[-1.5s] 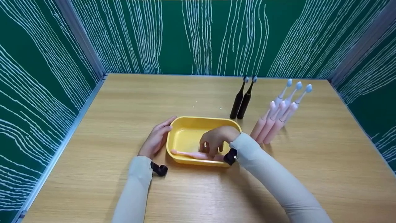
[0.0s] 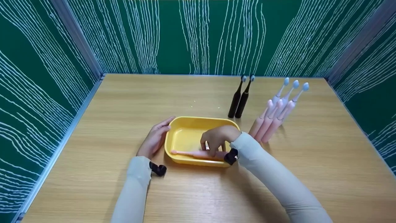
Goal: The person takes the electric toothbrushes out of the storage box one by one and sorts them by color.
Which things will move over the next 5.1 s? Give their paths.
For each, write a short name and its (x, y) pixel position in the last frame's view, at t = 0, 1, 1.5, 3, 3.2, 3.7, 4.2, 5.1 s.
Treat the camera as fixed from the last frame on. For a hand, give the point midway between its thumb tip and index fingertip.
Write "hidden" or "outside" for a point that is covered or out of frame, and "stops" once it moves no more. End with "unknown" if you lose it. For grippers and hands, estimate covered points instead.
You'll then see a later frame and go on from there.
pink electric toothbrush: (199, 154) (204, 149) (207, 143) (223, 133) (227, 133) (237, 130) (250, 130) (271, 129)
right hand: (217, 153) (218, 149) (218, 145) (236, 137) (240, 138) (249, 136) (260, 135) (279, 135)

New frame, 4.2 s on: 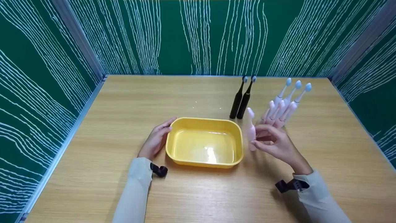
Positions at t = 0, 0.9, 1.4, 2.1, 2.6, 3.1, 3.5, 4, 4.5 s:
pink electric toothbrush: (251, 131) (273, 130) (281, 130) (287, 129) stops
right hand: (262, 136) (281, 137) (287, 136) (294, 134) (293, 131) (292, 130) stops

